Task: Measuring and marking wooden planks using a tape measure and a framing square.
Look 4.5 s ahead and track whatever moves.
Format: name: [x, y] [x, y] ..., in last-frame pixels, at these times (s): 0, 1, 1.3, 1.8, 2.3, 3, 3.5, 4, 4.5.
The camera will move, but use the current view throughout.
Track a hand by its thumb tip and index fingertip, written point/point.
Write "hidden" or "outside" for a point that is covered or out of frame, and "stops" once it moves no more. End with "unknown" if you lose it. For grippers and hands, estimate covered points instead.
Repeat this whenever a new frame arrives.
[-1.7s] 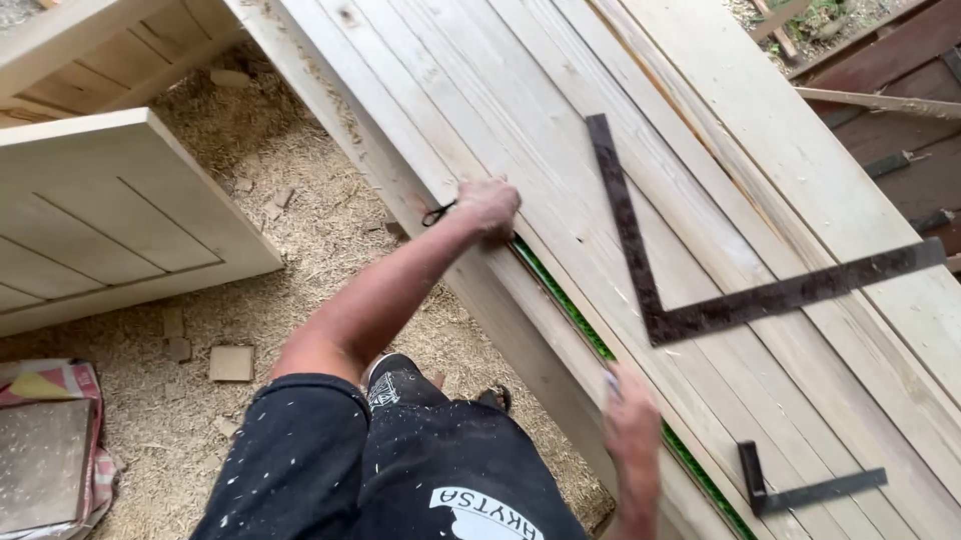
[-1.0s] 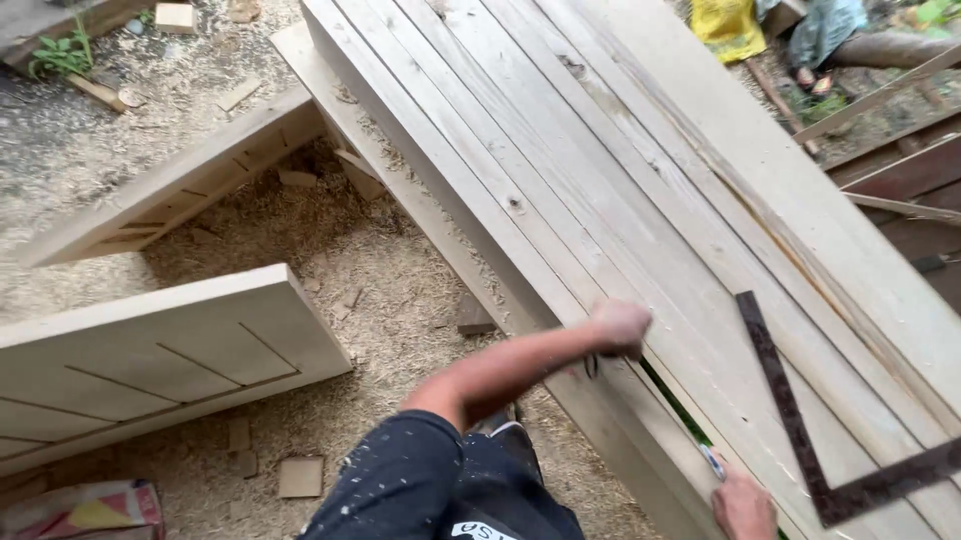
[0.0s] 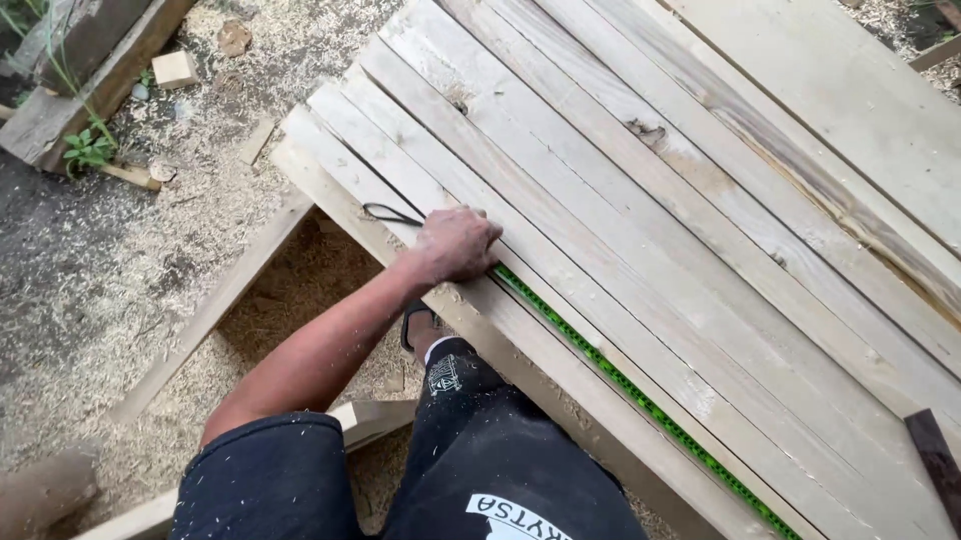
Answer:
black tape measure with green blade: [471, 267] [300, 118] [280, 105] [317, 134] [281, 94] [278, 98] [279, 100] [278, 100] [244, 86]
blue and clear ballpoint pen: hidden [541, 361] [555, 362] [552, 352] [391, 132] [391, 139] [389, 138] [392, 139] [454, 268]
left hand: [495, 255]/[483, 243] [323, 102]/[324, 98] [299, 88]/[302, 84] [300, 82]/[306, 84] [300, 83]/[306, 83] [302, 87]/[301, 87] [304, 89]/[301, 89] [303, 89]/[302, 89] [278, 78]/[275, 81]
right hand: [834, 530]/[830, 495] [554, 374]/[563, 323] [563, 373]/[569, 332] [558, 366]/[562, 316] [379, 103]/[384, 119] [361, 116]/[366, 122] [362, 116]/[362, 122] [362, 116]/[366, 123] [448, 250]/[425, 248]

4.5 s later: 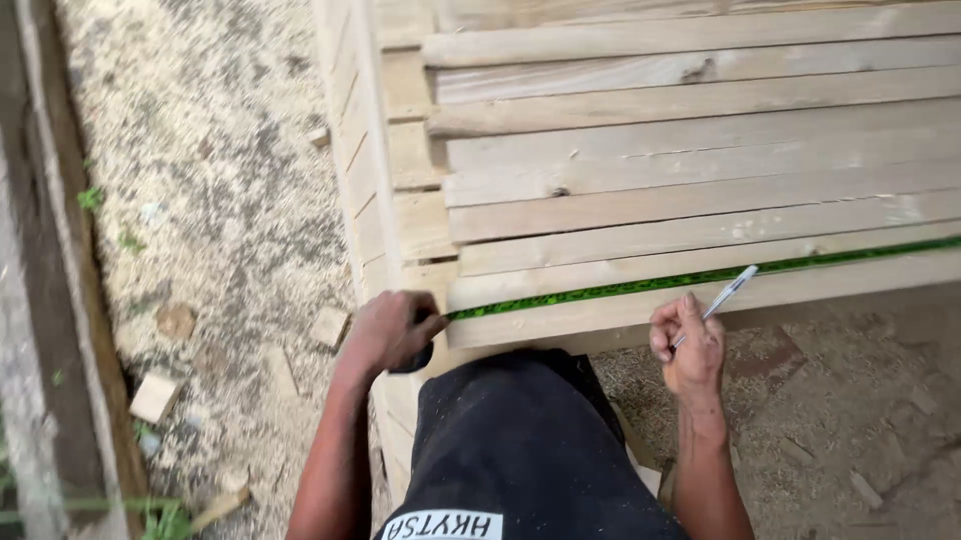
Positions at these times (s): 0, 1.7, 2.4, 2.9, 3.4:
black tape measure with green blade: [411, 354] hidden outside outside outside
blue and clear ballpoint pen: [718, 303] [823, 315] outside outside outside
right hand: [692, 296]/[665, 313] [831, 332]/[830, 345] outside outside outside

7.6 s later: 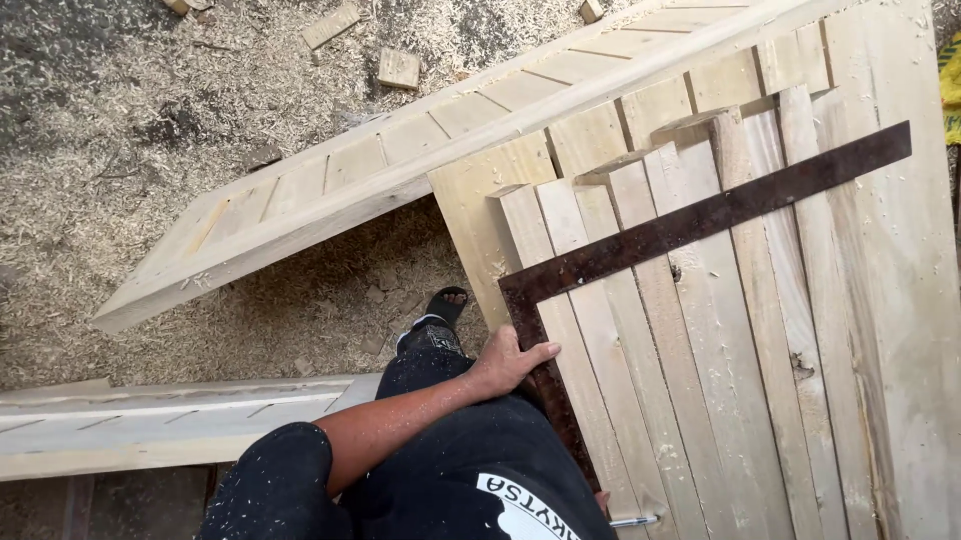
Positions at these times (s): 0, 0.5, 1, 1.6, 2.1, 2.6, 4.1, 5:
blue and clear ballpoint pen: [631, 521] [674, 532] outside [602, 224] [614, 225] [669, 203] [747, 175] [773, 159]
large dark framing square: [638, 245] [640, 242] [631, 242] [651, 229] [644, 228] [631, 235] stops
left hand: [553, 350]/[512, 365] [556, 349]/[518, 357] [559, 343]/[524, 363] [560, 337]/[548, 330] [558, 335]/[541, 343] [560, 335]/[535, 352] [560, 338]/[523, 365] [558, 340]/[520, 368]

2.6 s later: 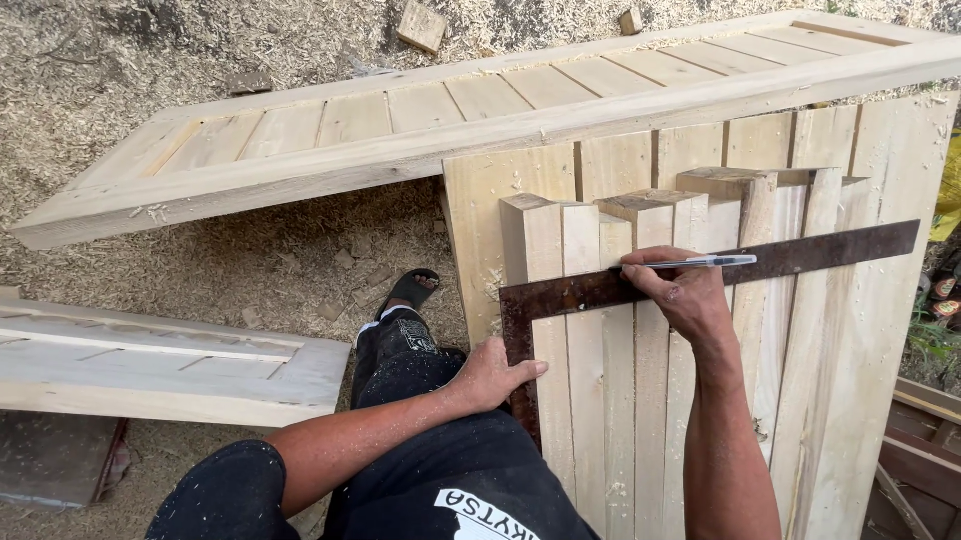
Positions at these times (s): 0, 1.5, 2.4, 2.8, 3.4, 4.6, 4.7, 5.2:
blue and clear ballpoint pen: [688, 262] [767, 251] [795, 242] [836, 236] [875, 237] [930, 221] [937, 223] [947, 224]
left hand: [543, 366]/[513, 377] [541, 367]/[498, 387] [538, 368]/[494, 388] [538, 370]/[488, 384] stops
right hand: [631, 271]/[629, 260] [703, 259]/[701, 250] [732, 250]/[727, 243] [770, 243]/[765, 236] [812, 236]/[807, 231] [851, 225]/[847, 223] [861, 225]/[859, 221] [889, 216]/[884, 213]

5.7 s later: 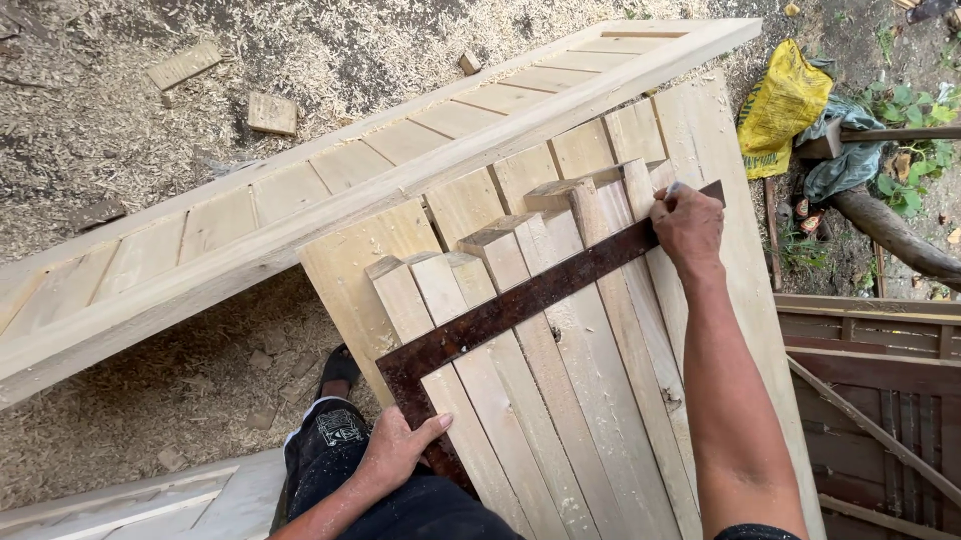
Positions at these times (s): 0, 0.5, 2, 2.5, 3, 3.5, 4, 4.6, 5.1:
black tape measure with green blade: hidden hidden outside outside [518, 444] [447, 399] [356, 212] [375, 231] [373, 236]
blue and clear ballpoint pen: [671, 195] [580, 391] outside outside [524, 454] [475, 398] [545, 445] [518, 420] [512, 410]
large dark framing square: [499, 315] [503, 318] [652, 484] stops
left hand: [449, 418]/[424, 447] [449, 438]/[444, 441] outside outside [518, 432]/[544, 409] [438, 450]/[474, 395] [394, 244]/[398, 243] [420, 281]/[413, 260] [415, 270]/[414, 263]
right hand: [662, 199]/[660, 195] [551, 403]/[561, 385] outside outside [505, 463]/[502, 436] [442, 411]/[446, 417] [517, 435]/[516, 433] [499, 419]/[504, 428] [495, 408]/[502, 415]

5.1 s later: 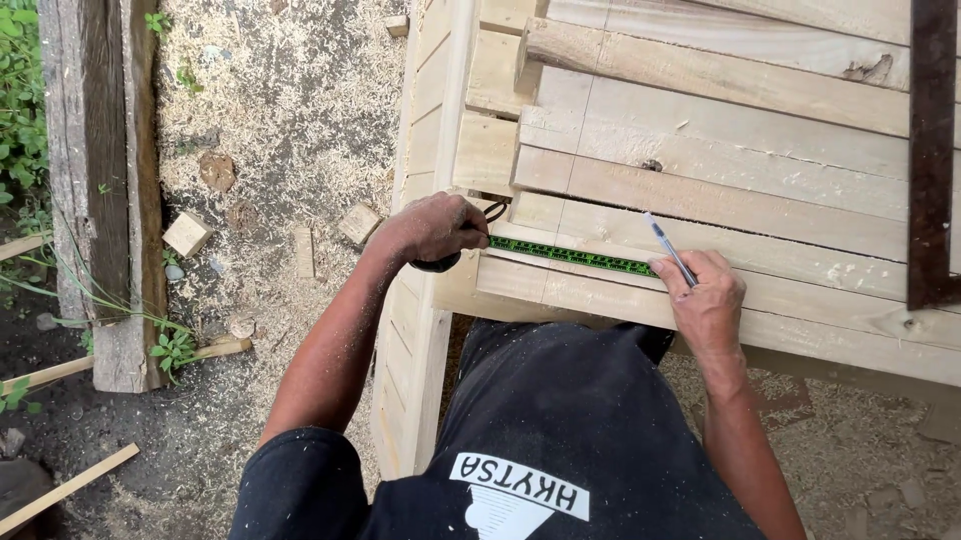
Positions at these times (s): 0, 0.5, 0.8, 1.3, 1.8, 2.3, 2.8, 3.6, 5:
black tape measure with green blade: [438, 255] [446, 254] [444, 258] [447, 255] [445, 255] [677, 321] outside hidden hidden
blue and clear ballpoint pen: [671, 251] [669, 252] [789, 302] [695, 330] [728, 333] [720, 322] outside outside [953, 364]
large dark framing square: [931, 158] [931, 158] [931, 158] [931, 158] [931, 158] [931, 158] [957, 133] [802, 197] [683, 163]
left hand: [484, 244]/[482, 238] [498, 243]/[485, 240] [499, 246]/[483, 240] [503, 243]/[485, 241] [499, 242]/[482, 241] [707, 293]/[710, 306] outside [870, 387]/[876, 360] [733, 333]/[722, 323]
right hand: [654, 264]/[667, 262] [650, 261]/[663, 259] [772, 285]/[725, 298] [671, 289]/[679, 280] [707, 284]/[706, 284] [691, 365]/[691, 293] outside outside/[953, 351] [930, 349]/[888, 342]

